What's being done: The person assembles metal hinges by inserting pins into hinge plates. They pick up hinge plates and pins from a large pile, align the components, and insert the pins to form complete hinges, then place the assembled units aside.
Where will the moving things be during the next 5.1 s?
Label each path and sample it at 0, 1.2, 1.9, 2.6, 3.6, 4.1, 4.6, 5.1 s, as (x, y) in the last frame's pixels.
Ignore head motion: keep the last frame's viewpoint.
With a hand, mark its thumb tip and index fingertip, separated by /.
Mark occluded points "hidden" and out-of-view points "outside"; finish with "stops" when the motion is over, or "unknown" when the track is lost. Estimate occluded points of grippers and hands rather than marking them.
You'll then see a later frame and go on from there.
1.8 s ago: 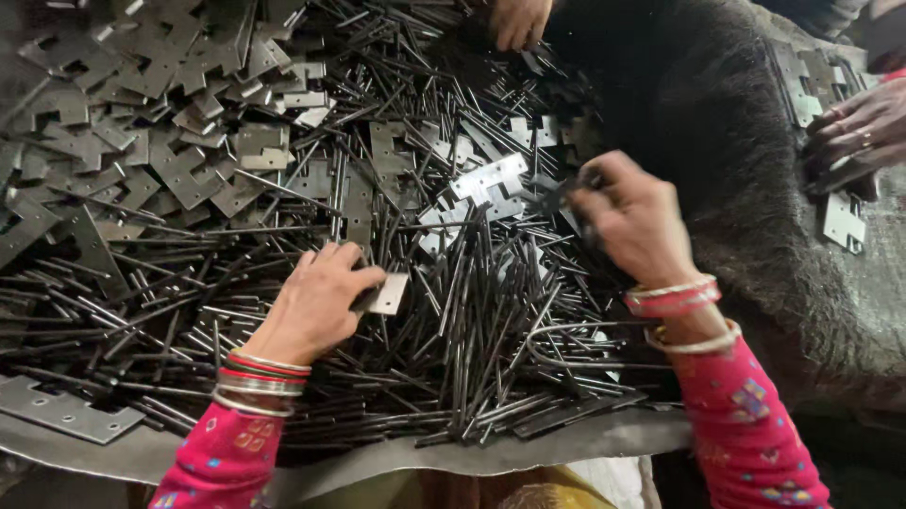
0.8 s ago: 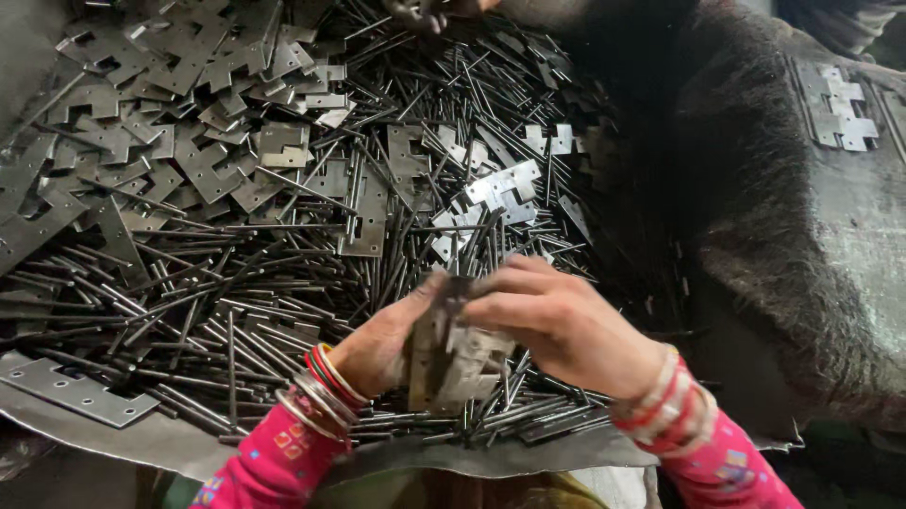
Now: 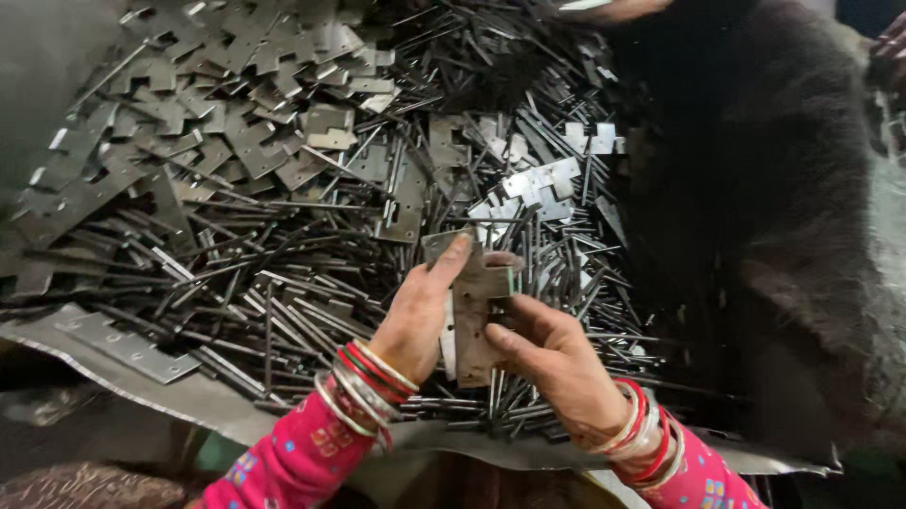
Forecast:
steel hinge plate: (452, 290) (872, 218) outside hidden hidden hidden hidden hidden
steel hinge plate with two tabs: (477, 318) (890, 221) outside hidden hidden hidden hidden hidden
steel hinge plate with two tabs: (541, 180) (541, 180) (542, 182) (524, 190) (530, 254) stops
bunch of steel pins: hidden hidden hidden hidden (342, 298) (360, 304) (362, 316) (356, 322)
left hand: (456, 238)/(506, 264) (330, 329)/(322, 302) (347, 327)/(329, 296) (343, 329)/(336, 288) (342, 316)/(336, 314) (358, 332)/(357, 323) (354, 319)/(354, 325) (363, 354)/(367, 315)
right hand: (496, 331)/(480, 307) (897, 227)/outside (547, 194)/(568, 202) (548, 204)/(558, 195) (547, 259)/(563, 237) (547, 257)/(564, 231) stops

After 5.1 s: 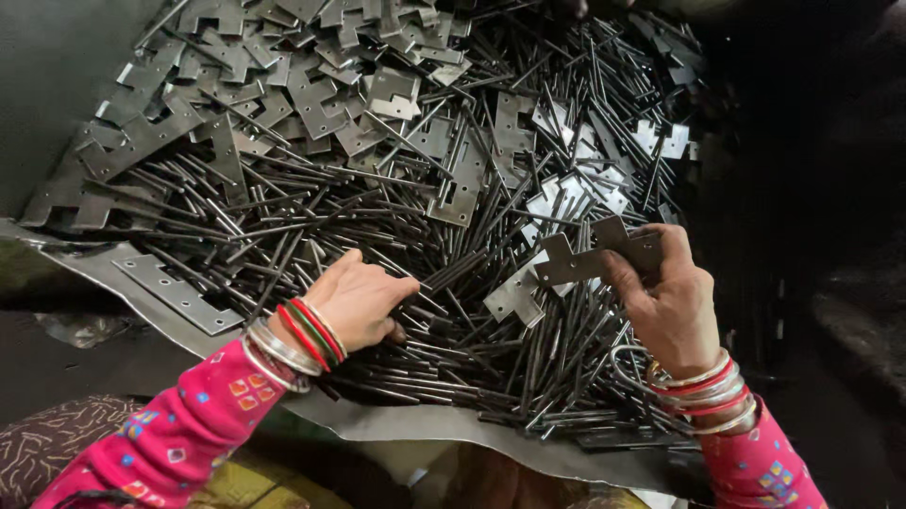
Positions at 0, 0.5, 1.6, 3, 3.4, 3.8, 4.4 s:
steel hinge plate: hidden hidden hidden (404, 285) (343, 248) (386, 225) (442, 270)
bunch of steel pins: (396, 300) (347, 293) (372, 265) hidden hidden hidden hidden
left hand: (399, 333)/(408, 295) (392, 331)/(391, 335) (379, 302)/(375, 309) (371, 281)/(371, 283) (284, 192)/(303, 214) (350, 280)/(395, 201) (435, 289)/(427, 275)
right hand: (609, 255)/(636, 236) (607, 258)/(634, 237) (600, 259)/(629, 239) (602, 258)/(629, 239) (608, 256)/(634, 242) (597, 264)/(619, 238) (582, 273)/(591, 256)

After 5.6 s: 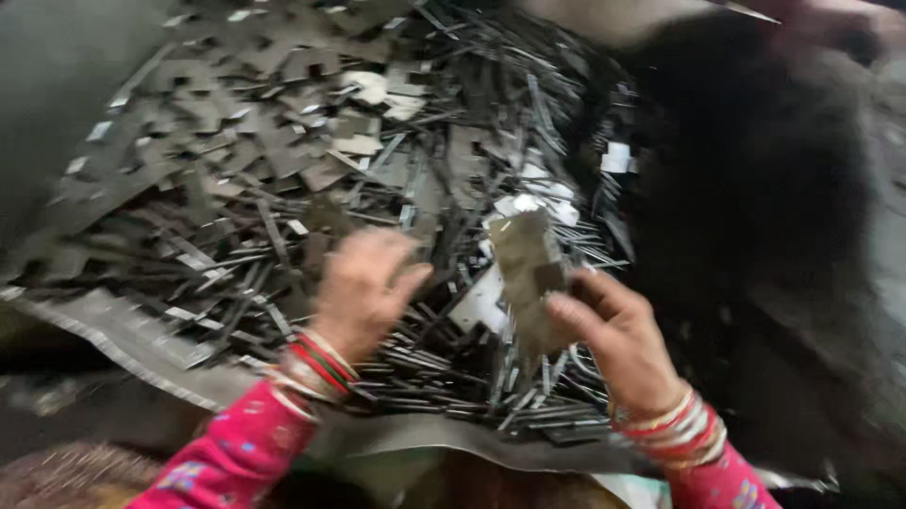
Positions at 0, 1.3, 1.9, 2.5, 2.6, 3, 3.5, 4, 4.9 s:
steel hinge plate with two tabs: (535, 283) outside outside hidden hidden hidden hidden hidden hidden
steel hinge plate: (521, 283) outside outside hidden hidden hidden hidden hidden hidden
steel hinge plate with two tabs: (481, 301) (478, 296) (497, 295) (511, 257) (502, 264) (421, 323) (431, 322) (563, 226) outside
steel hinge plate: hidden (276, 254) (407, 297) (314, 251) (346, 276) (399, 298) (411, 305) (539, 230) outside
steel hinge pin: hidden hidden (424, 277) (357, 259) (378, 279) (431, 303) (450, 300) hidden hidden
steel hinge plate: (329, 241) (329, 241) (329, 241) (329, 241) (329, 241) (329, 241) (329, 241) (332, 250) (363, 266)
left hand: (425, 275)/(412, 246) (256, 197)/(258, 195) (392, 310)/(412, 288) (331, 221)/(355, 218) (382, 256)/(397, 242) (401, 263)/(439, 265) (413, 272)/(456, 267) (321, 229)/(293, 226) (349, 236)/(378, 255)
right hand: (560, 301)/(551, 282) (506, 304)/(479, 266) (520, 301)/(520, 271) (521, 270)/(515, 266) (516, 271)/(508, 266) (463, 336)/(460, 293) (464, 328)/(450, 306) (583, 261)/(580, 240) (608, 227)/(623, 203)

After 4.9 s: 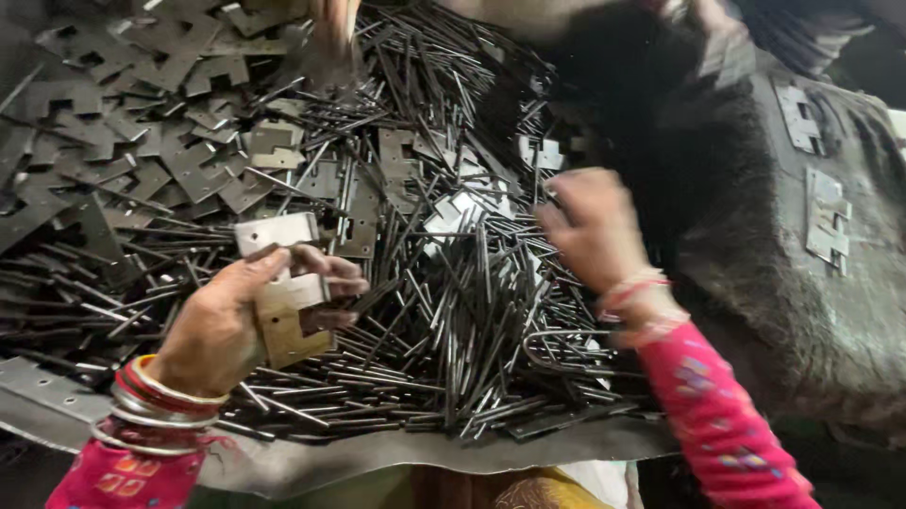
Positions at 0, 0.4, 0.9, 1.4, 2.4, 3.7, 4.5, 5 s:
steel hinge plate: (286, 290) (264, 273) (303, 294) (265, 309) (405, 335) (742, 170) (834, 236) hidden
steel hinge plate with two tabs: (456, 215) (439, 221) (473, 238) (483, 322) (414, 323) (770, 164) (848, 239) hidden
steel hinge pin: hidden hidden hidden (287, 319) (431, 306) hidden hidden hidden
steel hinge plate: hidden hidden hidden hidden hidden hidden (191, 225) (294, 269)
left hand: (271, 259)/(307, 274) (282, 300)/(274, 283) (298, 301)/(298, 295) (275, 259)/(302, 259) (354, 299)/(326, 311) (203, 260)/(188, 277) (69, 184)/(107, 191) (294, 272)/(279, 253)
right hand: (544, 216)/(554, 191) (451, 237)/(435, 229) (509, 232)/(507, 217) (520, 298)/(507, 294) (440, 344)/(429, 321) (771, 190)/(786, 181) (507, 189)/(494, 163) (509, 214)/(513, 178)

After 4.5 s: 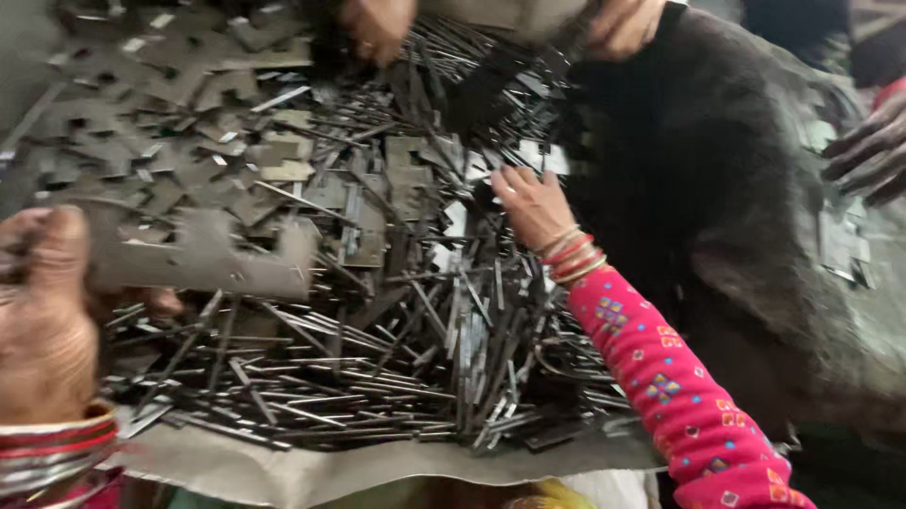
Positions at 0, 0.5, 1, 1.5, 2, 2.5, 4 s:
steel hinge plate: (191, 252) (289, 289) (213, 280) (333, 299) (342, 333) (328, 359) (408, 331)
steel hinge plate with two tabs: hidden (504, 205) (465, 213) (453, 278) (434, 299) (356, 355) (427, 319)
steel hinge pin: hidden hidden hidden (390, 291) (370, 331) (376, 331) (443, 302)
left hand: (69, 218)/(107, 221) (296, 290)/(281, 271) (233, 255)/(258, 250) (356, 310)/(355, 293) (360, 298)/(384, 285) (315, 293)/(385, 289) (247, 269)/(238, 262)
right hand: (507, 199)/(493, 174) (510, 224)/(513, 188) (489, 208)/(496, 197) (469, 280)/(472, 260) (443, 269)/(445, 242) (422, 359)/(412, 335) (446, 332)/(441, 318)

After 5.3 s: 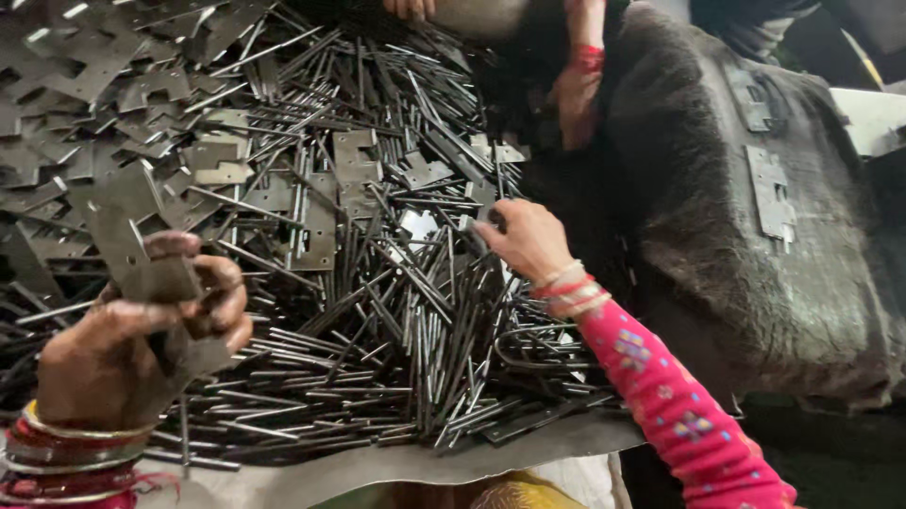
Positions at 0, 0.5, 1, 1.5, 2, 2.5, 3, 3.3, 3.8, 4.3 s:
steel hinge plate: (149, 262) (351, 302) (327, 261) (345, 318) (372, 305) (395, 353) (345, 331) (394, 293) (502, 237) (773, 173)
steel hinge plate with two tabs: (481, 223) (515, 212) (476, 268) (476, 302) (468, 305) (409, 356) (371, 333) (413, 281) (521, 225) (795, 167)
steel hinge pin: hidden hidden (367, 267) (370, 306) hidden hidden hidden hidden hidden hidden
left hand: (158, 311)/(191, 246) (350, 316)/(334, 305) (340, 274)/(326, 272) (341, 284)/(365, 292) (406, 327)/(396, 312) (366, 288)/(412, 308) (339, 289)/(376, 287) (305, 286)/(295, 283) (334, 256)/(330, 253) (179, 205)/(177, 211)
right hand: (475, 226)/(493, 218) (515, 178)/(516, 176) (498, 271)/(494, 211) (475, 263)/(477, 236) (459, 269)/(458, 249) (399, 311)/(395, 281) (397, 355)/(387, 306) (425, 310)/(416, 286) (524, 249)/(515, 230) (790, 183)/(803, 174)

